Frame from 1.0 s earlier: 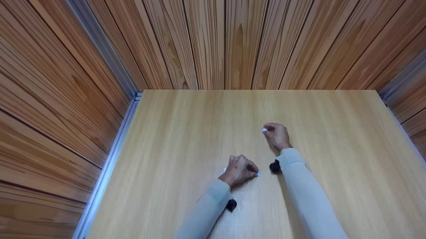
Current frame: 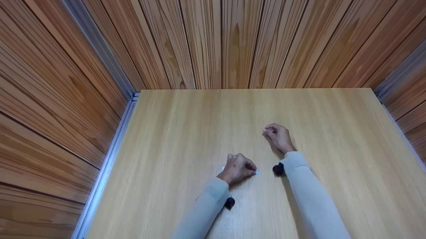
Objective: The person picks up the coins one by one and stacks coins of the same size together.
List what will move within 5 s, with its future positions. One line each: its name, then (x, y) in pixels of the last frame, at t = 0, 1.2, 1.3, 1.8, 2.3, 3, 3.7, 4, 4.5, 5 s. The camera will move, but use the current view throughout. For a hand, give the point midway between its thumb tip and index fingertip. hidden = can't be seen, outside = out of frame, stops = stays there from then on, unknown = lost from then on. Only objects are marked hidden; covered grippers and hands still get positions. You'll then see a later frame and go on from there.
small silver coin: (265, 131) (270, 138) (271, 139) (268, 146) (267, 152) (266, 158) (265, 162) (264, 165) (262, 168) (260, 170)
right hand: (268, 130) (273, 139) (273, 140) (272, 146) (270, 153) (269, 159) (268, 163) (267, 166) (265, 169) (262, 171)

